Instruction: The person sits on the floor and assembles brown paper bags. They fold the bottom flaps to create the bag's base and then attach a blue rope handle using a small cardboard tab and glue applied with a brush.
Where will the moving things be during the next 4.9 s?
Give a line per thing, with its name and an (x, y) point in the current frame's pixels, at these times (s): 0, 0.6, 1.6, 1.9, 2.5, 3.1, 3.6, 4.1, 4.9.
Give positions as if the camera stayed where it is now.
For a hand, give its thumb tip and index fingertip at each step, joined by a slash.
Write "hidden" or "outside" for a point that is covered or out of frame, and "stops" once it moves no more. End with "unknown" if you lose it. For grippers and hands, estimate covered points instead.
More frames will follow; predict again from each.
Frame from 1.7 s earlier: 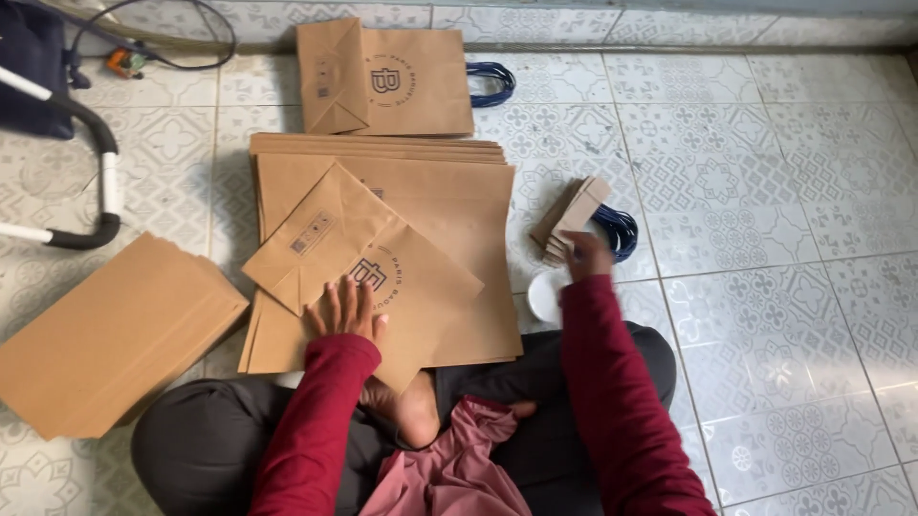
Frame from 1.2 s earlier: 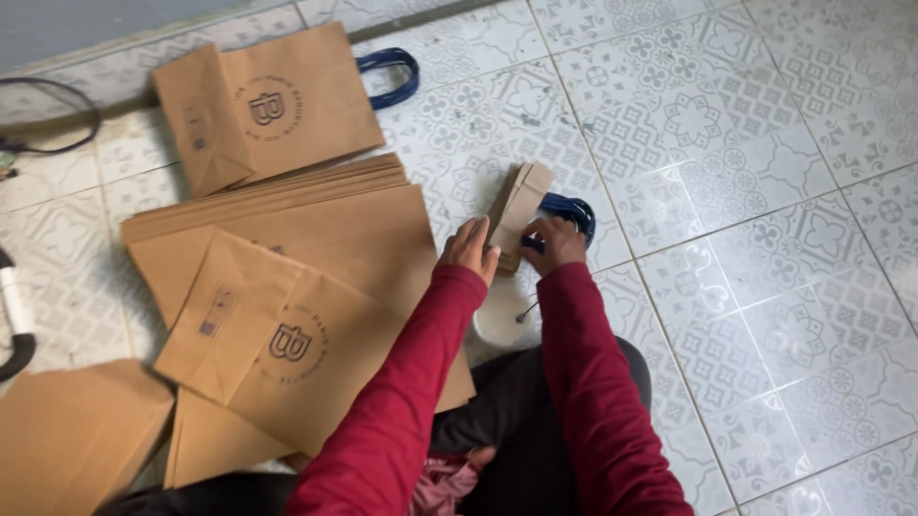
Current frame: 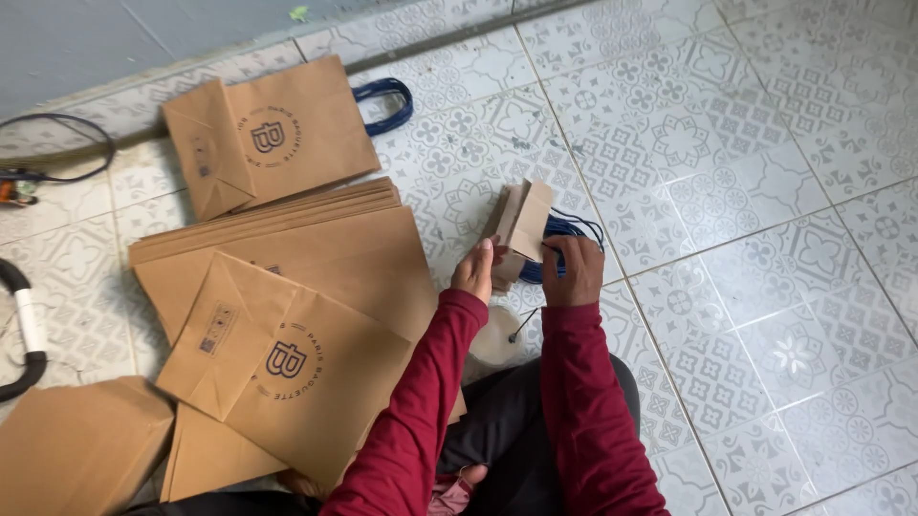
blue rope handle with cardboard tab: (531, 221) (543, 222) (410, 308) (385, 372) (337, 440) (365, 411) (363, 412) (372, 414) (371, 424)
blue rope handle with cardboard tab: hidden hidden (411, 310) (388, 374) (369, 392) stops
thin glue brush: (525, 322) (525, 322) (525, 322) (525, 322) (525, 322) (518, 317) (499, 338) (493, 333) (375, 411)
left hand: (495, 237)/(499, 236) (521, 281)/(513, 256) (381, 351)/(371, 337) (360, 420)/(355, 410) (325, 442)/(355, 408) (342, 411)/(384, 386) (343, 410)/(379, 398) (354, 409)/(379, 406) (343, 417)/(377, 397)
right hand: (551, 245)/(546, 243) (566, 244)/(568, 241) (441, 329)/(445, 326) (417, 379)/(420, 378) (355, 479)/(348, 468) (518, 316)/(516, 305) (497, 339)/(497, 333) (498, 328)/(499, 317) (404, 415)/(382, 445)

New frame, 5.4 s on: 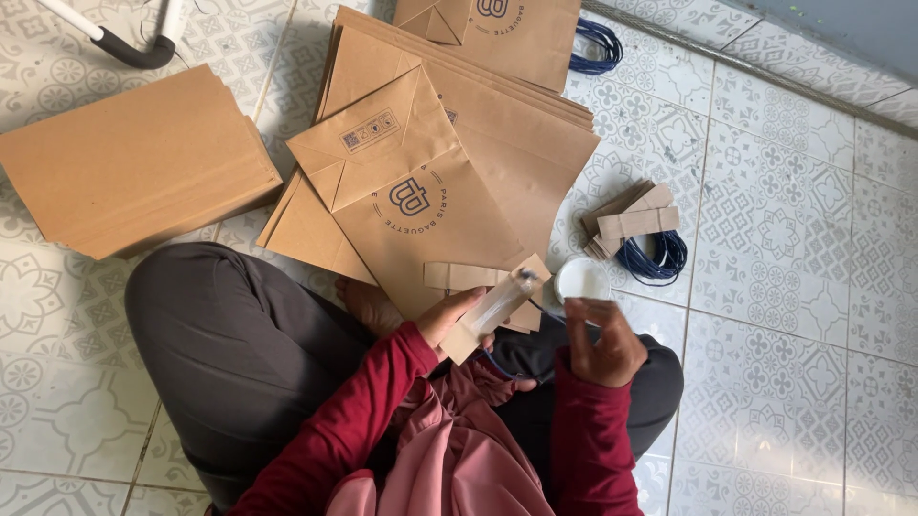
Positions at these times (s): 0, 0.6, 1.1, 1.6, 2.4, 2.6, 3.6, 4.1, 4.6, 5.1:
thin glue brush: (549, 294) (559, 288) (553, 283) (554, 286) (562, 286) (558, 286) (544, 309) (552, 306) (566, 297) (572, 294)
left hand: (489, 288)/(507, 291) (489, 290)/(511, 291) (485, 282)/(515, 288) (468, 270)/(514, 286) (468, 272)/(516, 289) (467, 272)/(516, 288) (469, 271)/(522, 291) (478, 281)/(522, 295) (490, 288)/(514, 301) (486, 288)/(512, 312)
right hand: (571, 302)/(598, 304) (580, 307)/(622, 315) (575, 301)/(611, 309) (577, 297)/(570, 302) (579, 295)/(574, 303) (574, 302)/(588, 307) (565, 323)/(611, 339) (572, 319)/(571, 328) (589, 307)/(582, 314) (602, 308)/(597, 317)

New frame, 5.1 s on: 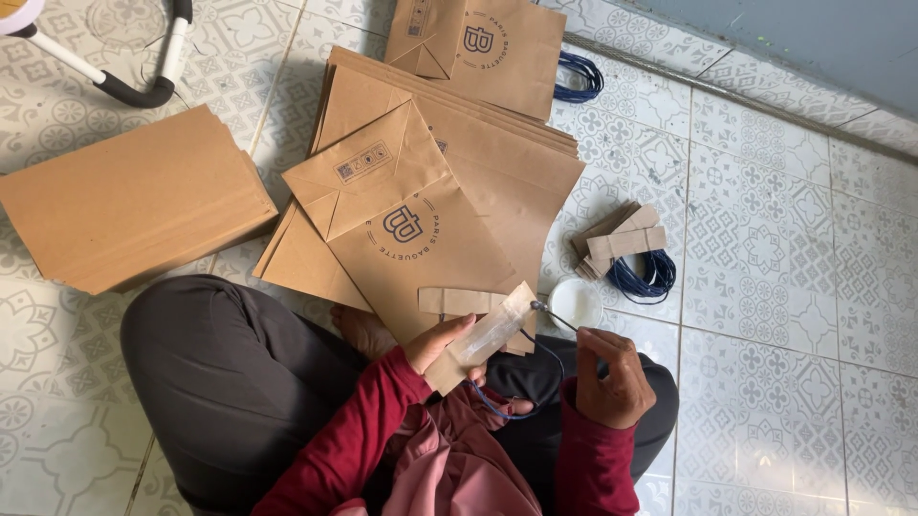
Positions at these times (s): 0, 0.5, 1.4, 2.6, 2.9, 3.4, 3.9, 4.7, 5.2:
blue rope handle with cardboard tab: (480, 337) (482, 336) (484, 325) (485, 325) (483, 323) (483, 324) (482, 321) (473, 309) (472, 307)
thin glue brush: (558, 318) (522, 344) (480, 371) (508, 325) (481, 348) (477, 354) (466, 372) (463, 354) (465, 349)
left hand: (475, 314)/(502, 337) (472, 312)/(504, 330) (468, 307)/(500, 318) (474, 304)/(494, 318) (468, 305)/(491, 318) (465, 301)/(502, 326) (465, 302)/(502, 325) (453, 294)/(495, 311) (451, 293)/(494, 310)
right hand: (588, 331)/(583, 340) (555, 356)/(547, 361) (504, 380)/(498, 382) (537, 337)/(540, 333) (505, 355)/(516, 338) (505, 363)/(521, 338) (492, 375)/(509, 349) (488, 366)/(504, 332) (494, 362)/(516, 324)

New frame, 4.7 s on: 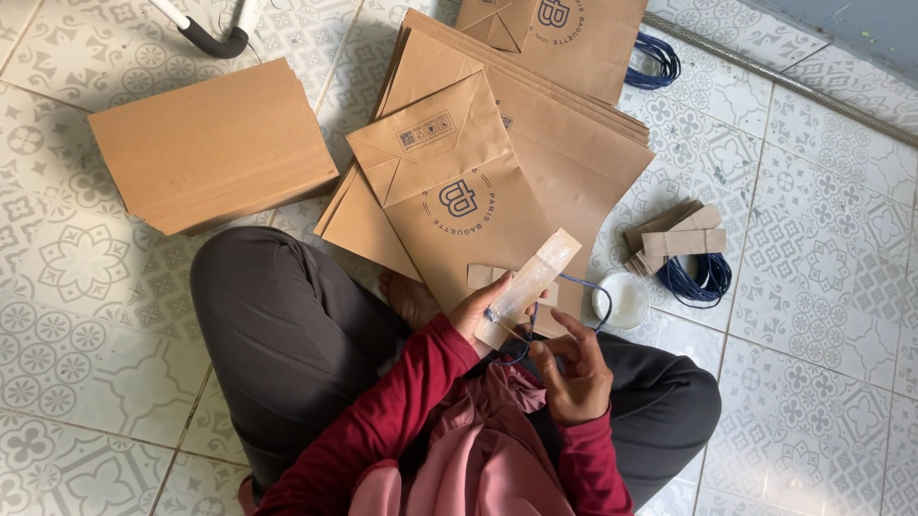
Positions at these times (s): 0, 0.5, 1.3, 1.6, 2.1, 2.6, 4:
thin glue brush: (512, 331) (517, 327) (504, 345) (504, 348) (519, 337) (520, 339) (533, 322)
right hand: (537, 347)/(556, 314) (545, 343)/(573, 308) (527, 357)/(552, 320) (526, 361)/(551, 322) (543, 358)/(562, 330) (547, 352)/(572, 329) (558, 339)/(552, 334)

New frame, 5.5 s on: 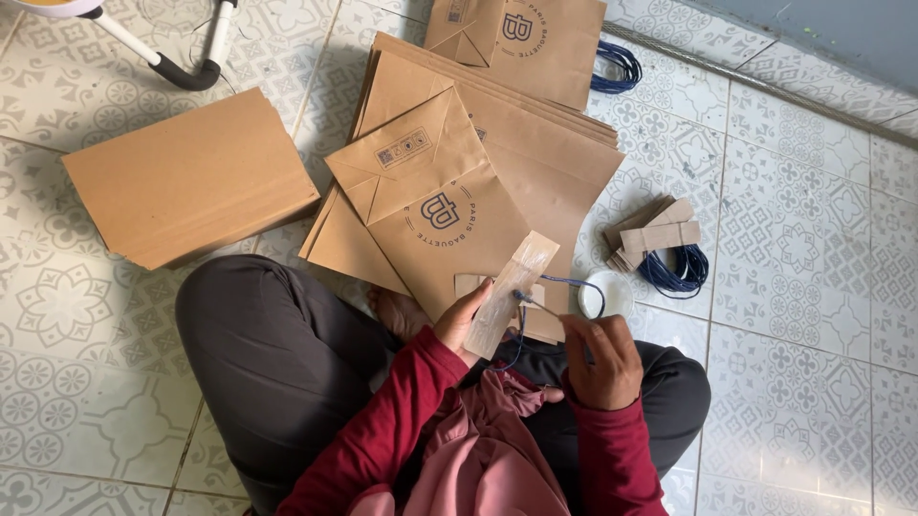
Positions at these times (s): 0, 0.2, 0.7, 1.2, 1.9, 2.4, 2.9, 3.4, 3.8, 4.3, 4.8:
blue rope handle with cardboard tab: (511, 295) (512, 296) (507, 294) (504, 293) (503, 298) (499, 303) (494, 319) (495, 320) (491, 302) (513, 284) (664, 317)
thin glue brush: (541, 308) (533, 325) (634, 283) (609, 300) (609, 300) (620, 296) (563, 294) (564, 299) (616, 299) (614, 310) (614, 310)
left hand: (495, 278)/(512, 290) (498, 280)/(514, 291) (494, 278)/(511, 292) (493, 272)/(510, 287) (492, 284)/(513, 285) (492, 286)/(511, 283) (487, 300)/(515, 288) (487, 300)/(517, 289) (482, 284)/(507, 269) (475, 274)/(498, 261) (490, 292)/(507, 261)
right hand: (573, 319)/(564, 323) (564, 331)/(556, 334) (674, 302)/(664, 288) (643, 289)/(644, 274) (626, 311)/(630, 304) (625, 303)/(628, 306) (579, 308)/(570, 302) (581, 313)/(572, 311) (626, 304)/(627, 300) (550, 325)/(545, 330) (684, 329)/(688, 324)

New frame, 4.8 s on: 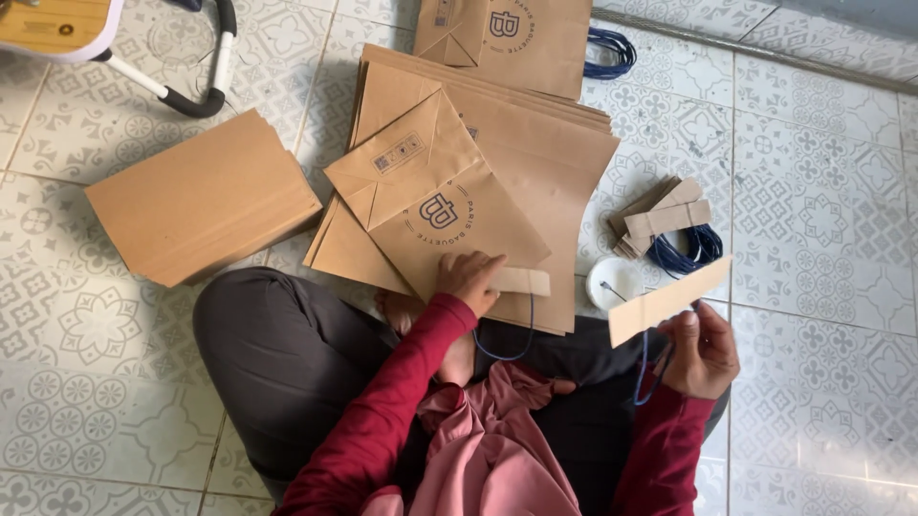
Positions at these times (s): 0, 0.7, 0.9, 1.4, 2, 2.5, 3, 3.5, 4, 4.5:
blue rope handle with cardboard tab: (668, 301) (654, 307) (645, 307) (625, 305) (572, 326) (475, 297) (469, 286) (474, 316) (475, 312) (468, 288)
blue rope handle with cardboard tab: (509, 280) (420, 185) stops
brown paper bag with logo: (436, 209) (436, 209) (436, 209) (420, 203) (419, 202) (418, 192) (419, 193) (424, 198) (426, 202) (432, 199)
left hand: (494, 289)/(509, 257) (420, 258)/(421, 251) (420, 286)/(424, 263) (455, 296)/(456, 267) (455, 276)/(458, 254) (442, 253)/(454, 237) (449, 280)/(458, 249) (446, 306)/(448, 256) (455, 300)/(449, 271) (442, 275)/(456, 267)
right hand: (690, 312)/(695, 306) (651, 311)/(651, 308) (649, 313)/(647, 308) (619, 321)/(621, 323) (585, 333)/(591, 323) (514, 304)/(515, 294) (505, 282)/(500, 278) (497, 295)/(494, 288) stops

